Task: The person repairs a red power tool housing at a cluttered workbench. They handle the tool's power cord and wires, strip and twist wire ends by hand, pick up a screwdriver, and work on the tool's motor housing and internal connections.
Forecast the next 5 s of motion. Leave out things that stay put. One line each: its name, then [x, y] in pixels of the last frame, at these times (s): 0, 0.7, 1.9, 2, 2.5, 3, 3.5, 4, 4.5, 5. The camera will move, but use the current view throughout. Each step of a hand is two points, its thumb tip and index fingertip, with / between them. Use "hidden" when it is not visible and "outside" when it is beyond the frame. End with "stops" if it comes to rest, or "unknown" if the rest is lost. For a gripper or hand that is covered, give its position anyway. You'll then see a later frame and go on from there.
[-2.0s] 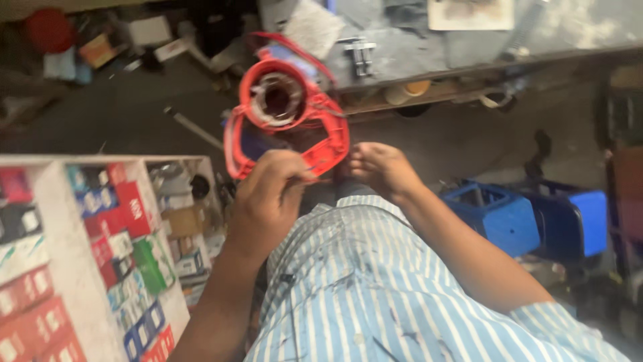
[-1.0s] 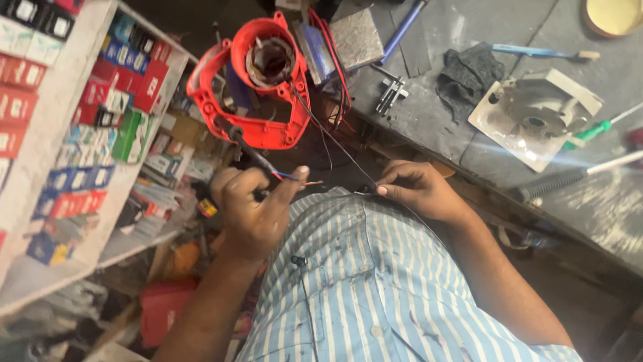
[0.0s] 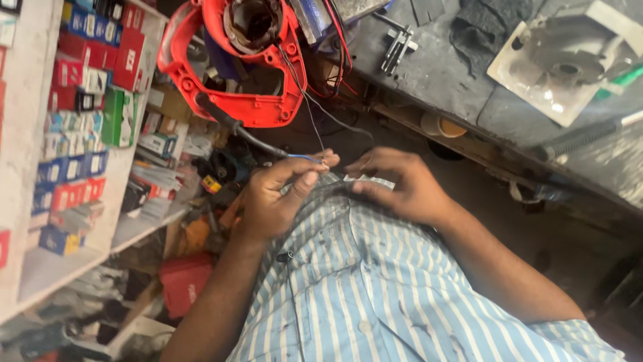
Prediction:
black power cord with red and blue leads: [259, 144] [254, 144] [211, 121] [201, 121] [238, 140] [242, 140] [242, 136] stops
thin black motor wire: [312, 123] [286, 140] [308, 138] [303, 134] [312, 129] [312, 143] [307, 153] [306, 137] [316, 138] [318, 141]
left hand: [316, 175]/[324, 169] [282, 191]/[309, 181] [293, 186]/[293, 176] [296, 199]/[295, 191] [315, 208]/[303, 186] [327, 200]/[327, 192] [330, 198]/[329, 188] [332, 187]/[336, 177] stops
right hand: [358, 188]/[354, 170] [318, 206]/[316, 190] [324, 176]/[323, 186] [324, 179]/[326, 189] [338, 190]/[347, 201] [345, 186]/[347, 200] [344, 186]/[351, 198] [349, 181]/[354, 178] [361, 191]/[360, 174] [346, 182]/[355, 174]

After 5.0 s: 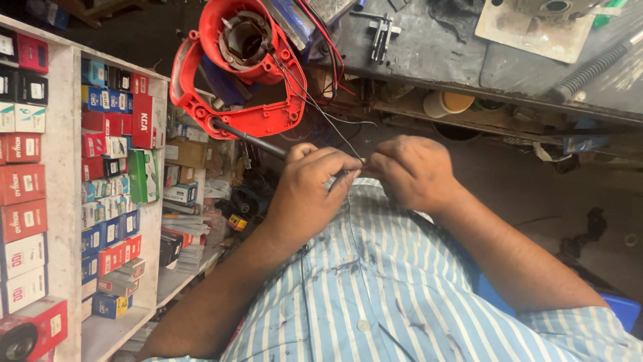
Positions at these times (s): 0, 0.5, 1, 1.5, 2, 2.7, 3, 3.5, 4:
left hand: [357, 173]/[356, 167] [356, 171]/[358, 162] [357, 172]/[360, 161] [353, 165]/[355, 154] [356, 163]/[358, 153] [359, 170]/[362, 161] stops
right hand: [366, 170]/[374, 158] [378, 168]/[369, 167] [375, 167]/[381, 153] [369, 174]/[367, 165] [376, 170]/[379, 151] [379, 167]/[373, 166] [372, 169]/[388, 151] [373, 169]/[373, 162] [381, 166]/[376, 157]

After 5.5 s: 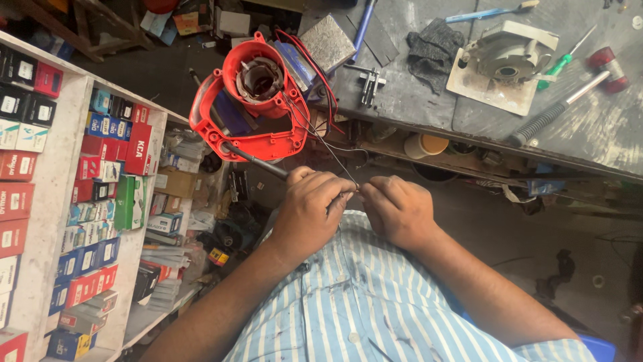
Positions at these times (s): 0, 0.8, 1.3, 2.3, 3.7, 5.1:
black power cord with red and blue leads: [266, 166] [267, 166] [263, 166] [245, 162] [250, 155] hidden
thin black motor wire: [333, 154] [333, 153] [331, 153] [319, 166] [317, 171] hidden
left hand: [350, 196]/[351, 188] [351, 198]/[353, 188] [342, 203]/[348, 189] [312, 213]/[315, 207] [293, 213]/[296, 207] outside
right hand: [362, 196]/[364, 187] [361, 199]/[364, 186] [370, 194]/[362, 204] [336, 222]/[332, 219] [322, 210]/[315, 204] outside

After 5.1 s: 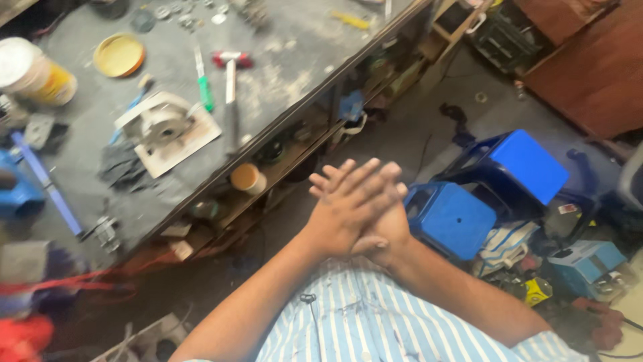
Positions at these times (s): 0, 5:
left hand: [387, 232]/[395, 182] outside

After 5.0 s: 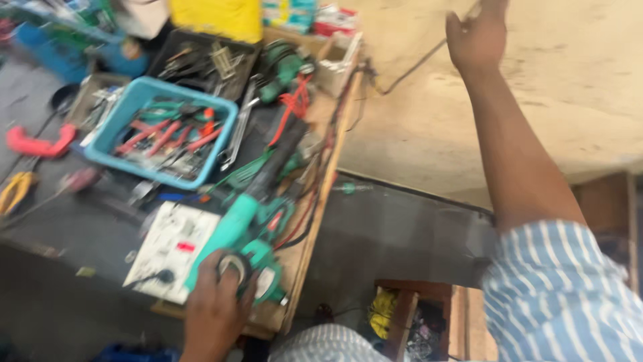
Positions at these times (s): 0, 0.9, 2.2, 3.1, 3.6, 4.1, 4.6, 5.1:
roll of black electrical tape: [233, 269] outside outside outside outside outside outside outside
left hand: [254, 278]/[239, 265] outside outside outside outside outside outside outside

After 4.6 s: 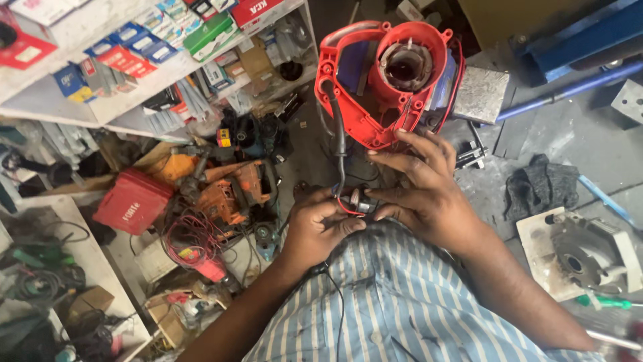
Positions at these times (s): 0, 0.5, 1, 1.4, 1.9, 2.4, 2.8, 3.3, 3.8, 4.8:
thin black motor wire: [391, 141] [391, 141] [393, 147] [394, 151] [405, 136] [405, 136] [405, 136] [407, 135] [407, 136] [406, 130]
roll of black electrical tape: [360, 202] [357, 216] [358, 235] [358, 209] [367, 200] [380, 214] [388, 197] [379, 181] [374, 194] [364, 221]
left hand: [362, 224]/[359, 207] [366, 239]/[352, 224] [370, 266]/[353, 246] [369, 227]/[361, 211] [371, 225]/[364, 211] [382, 252]/[374, 214] [404, 223]/[380, 184] [389, 207]/[386, 167] [374, 186]/[389, 182] [374, 248]/[370, 230]
right hand: [377, 224]/[373, 198] [377, 224]/[369, 210] [381, 198]/[381, 189] [381, 205]/[385, 192] [384, 205]/[383, 191] [390, 202]/[387, 192] [396, 203]/[394, 190] [389, 203]/[396, 193] [394, 202]/[407, 197] [379, 201]/[386, 192]

